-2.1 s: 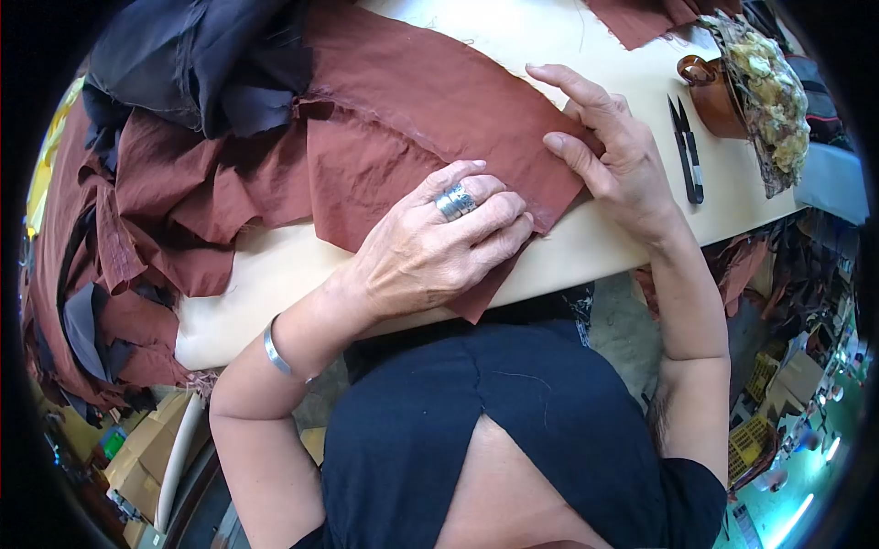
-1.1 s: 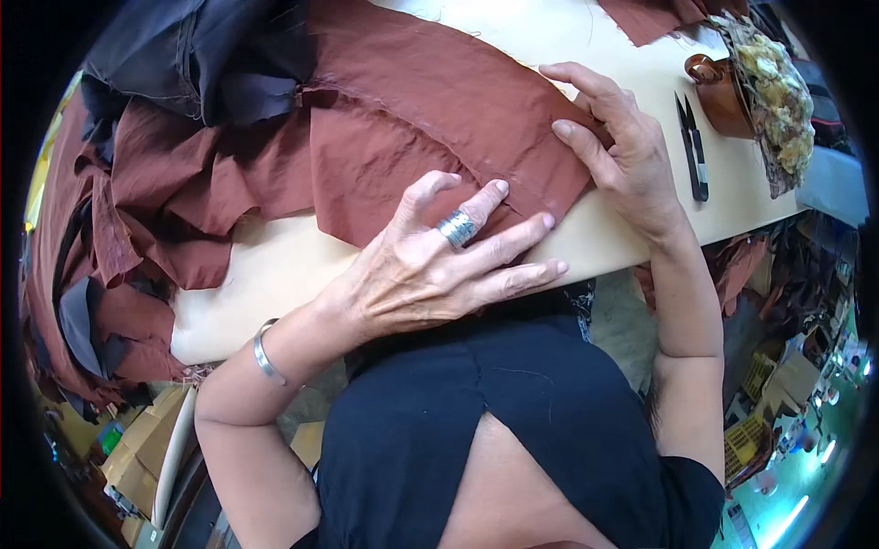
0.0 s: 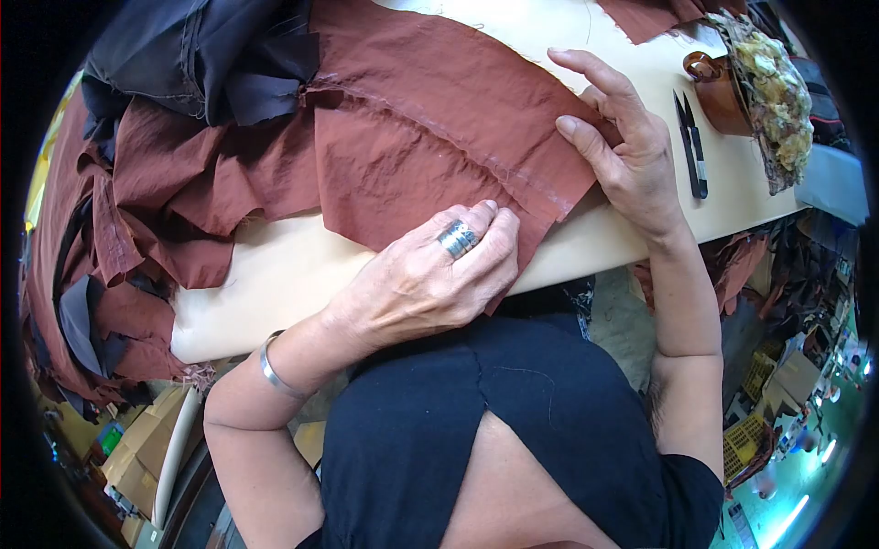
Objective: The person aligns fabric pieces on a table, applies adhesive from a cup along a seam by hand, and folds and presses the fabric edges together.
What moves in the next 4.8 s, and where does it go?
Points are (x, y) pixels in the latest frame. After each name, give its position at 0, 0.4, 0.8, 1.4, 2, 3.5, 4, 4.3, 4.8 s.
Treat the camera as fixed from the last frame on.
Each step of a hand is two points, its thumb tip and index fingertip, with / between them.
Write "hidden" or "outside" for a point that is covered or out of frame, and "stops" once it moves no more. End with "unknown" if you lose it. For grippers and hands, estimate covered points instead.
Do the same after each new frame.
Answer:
left hand: (474, 273)/(504, 235) (491, 269)/(521, 239) (490, 278)/(522, 254) (474, 250)/(497, 226) (494, 269)/(520, 254) (481, 257)/(506, 237) (482, 264)/(528, 226) (465, 226)/(494, 196) (463, 233)/(490, 213)
right hand: (561, 117)/(555, 50) (562, 122)/(551, 63) (561, 123)/(548, 65) (553, 106)/(539, 35) (552, 107)/(535, 37) (542, 114)/(521, 38) (545, 117)/(525, 43) (535, 121)/(511, 19) (543, 106)/(522, 16)

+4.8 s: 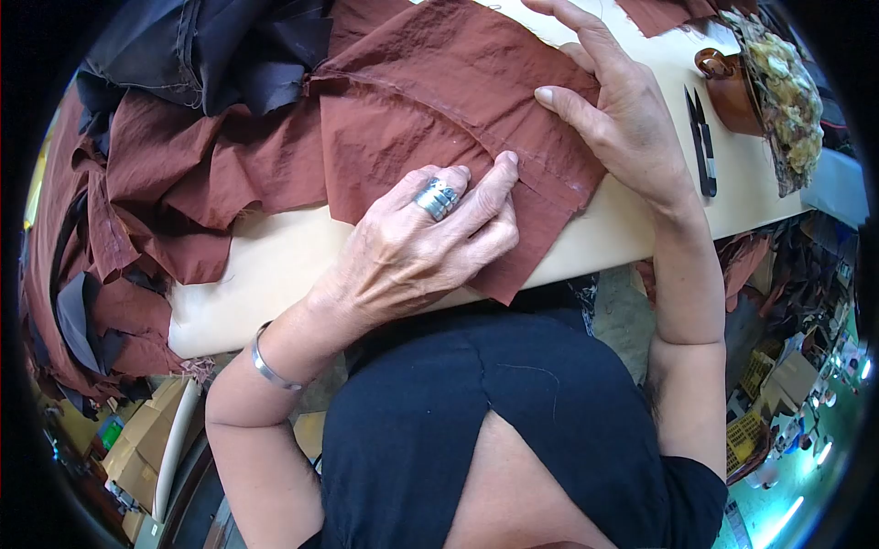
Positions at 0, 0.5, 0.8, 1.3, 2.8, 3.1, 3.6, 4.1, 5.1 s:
left hand: (467, 227)/(496, 206) (474, 231)/(499, 205) (475, 230)/(486, 211) (473, 243)/(487, 222) (464, 232)/(475, 222) (468, 242)/(492, 235) (458, 231)/(478, 209) (461, 226)/(475, 210) (460, 251)/(483, 232)
right hand: (553, 96)/(533, 3) (540, 133)/(531, 1) (537, 144)/(506, 28) (566, 194)/(524, 51) (535, 92)/outside (529, 90)/outside unknown

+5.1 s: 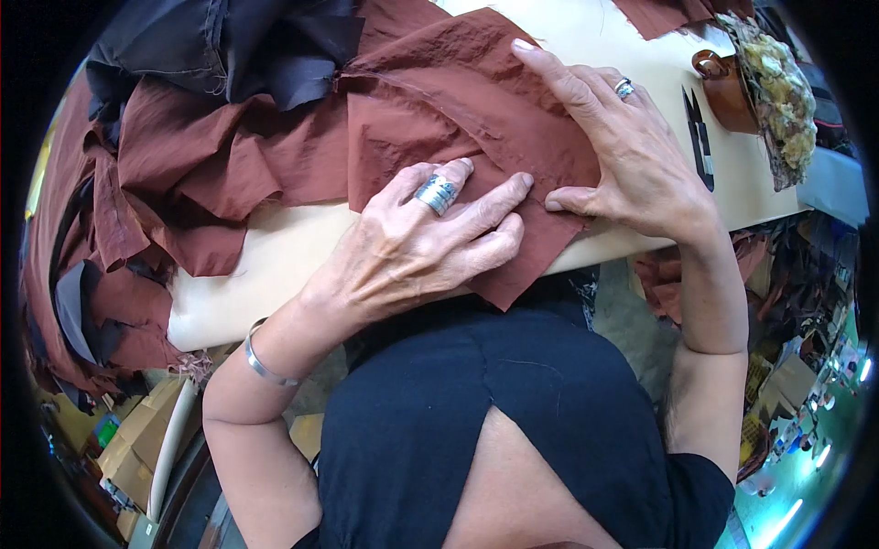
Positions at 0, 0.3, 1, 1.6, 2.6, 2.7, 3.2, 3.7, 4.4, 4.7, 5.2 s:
left hand: (467, 239)/(490, 220) (445, 208)/(479, 169) (447, 208)/(464, 191) (449, 205)/(457, 187) (434, 196)/(454, 180) (437, 198)/(453, 181) (445, 199)/(475, 159) (455, 212)/(526, 178) (423, 190)/(448, 149) (426, 182)/(445, 158) (423, 198)/(438, 189)
right hand: (557, 196)/(517, 54) (523, 105)/outside (523, 86)/outside (525, 221)/(470, 178) (525, 163)/(512, 81) (527, 156)/(508, 80) (530, 191)/(510, 96) (568, 235)/(540, 207) (517, 73)/outside (518, 71)/outside (514, 70)/outside

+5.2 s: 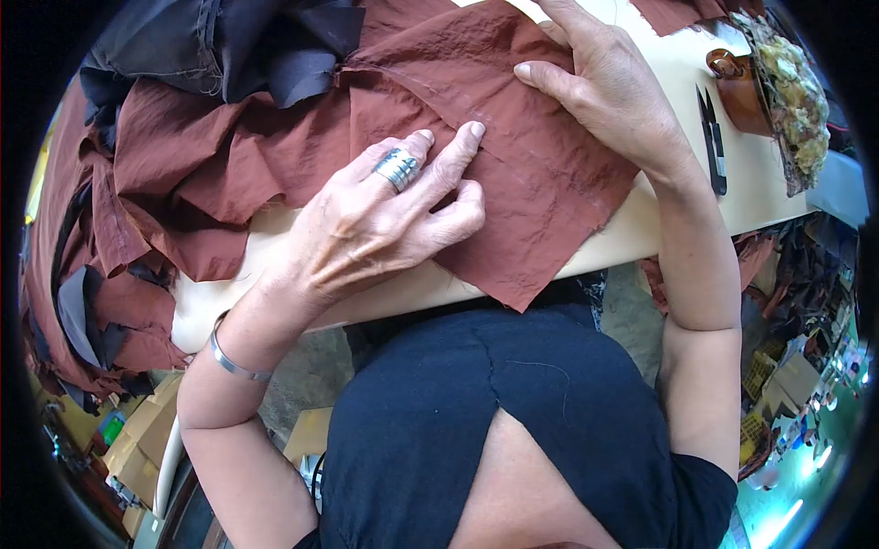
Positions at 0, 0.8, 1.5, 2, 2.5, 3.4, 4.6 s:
left hand: (432, 199)/(447, 191) (430, 185)/(439, 168) (436, 194)/(446, 177) (395, 180)/(423, 144) (403, 183)/(430, 151) (431, 216)/(462, 195) (418, 195)/(440, 163)

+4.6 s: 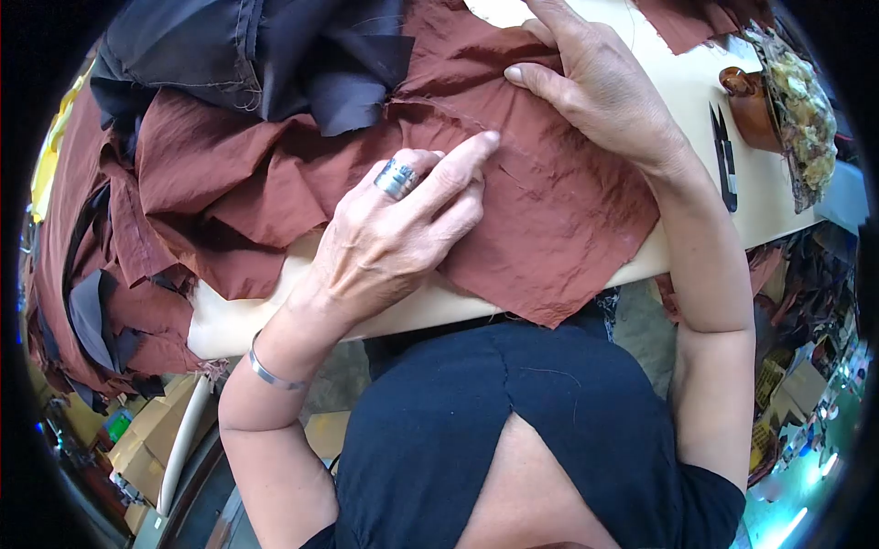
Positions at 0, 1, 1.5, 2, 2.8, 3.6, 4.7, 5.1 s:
left hand: (445, 215)/(467, 184) (451, 213)/(473, 187) (447, 213)/(469, 183) (434, 202)/(461, 166) (429, 206)/(456, 158) (438, 212)/(460, 198) (449, 223)/(475, 213) (417, 200)/(438, 165)
right hand: (517, 71)/outside (521, 80)/outside (559, 199)/(546, 68) (582, 99)/(596, 8) (502, 79)/outside (505, 76)/outside (504, 76)/outside (490, 60)/outside

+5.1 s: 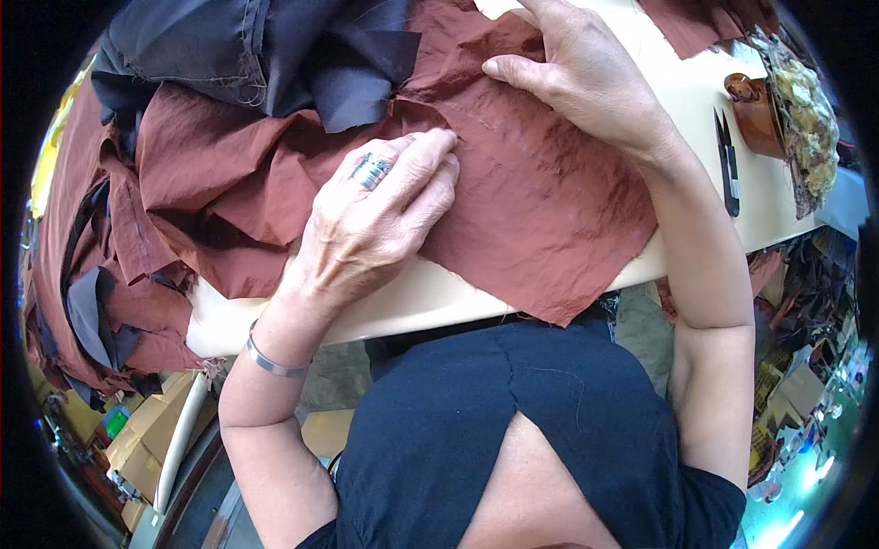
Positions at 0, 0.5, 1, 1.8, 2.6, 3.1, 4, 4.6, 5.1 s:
rust-red fabric garment piece with dark lining: (471, 119) (471, 122) (468, 124) (452, 134) (443, 139) (455, 131) (445, 134) (433, 146) (414, 152)
left hand: (423, 201)/(445, 165) (428, 202)/(447, 173) (420, 195)/(446, 164) (385, 174)/(392, 143) (372, 133)/(365, 113) (399, 179)/(422, 136) (400, 179)/(419, 143) (340, 150)/(364, 132) (361, 72)/(345, 66)
right hand: (499, 60)/outside (496, 57)/outside (492, 56)/outside (500, 80)/(430, 2) (460, 171)/(401, 147) (475, 25)/outside (463, 49)/outside (471, 158)/(393, 131) (453, 154)/(409, 121)

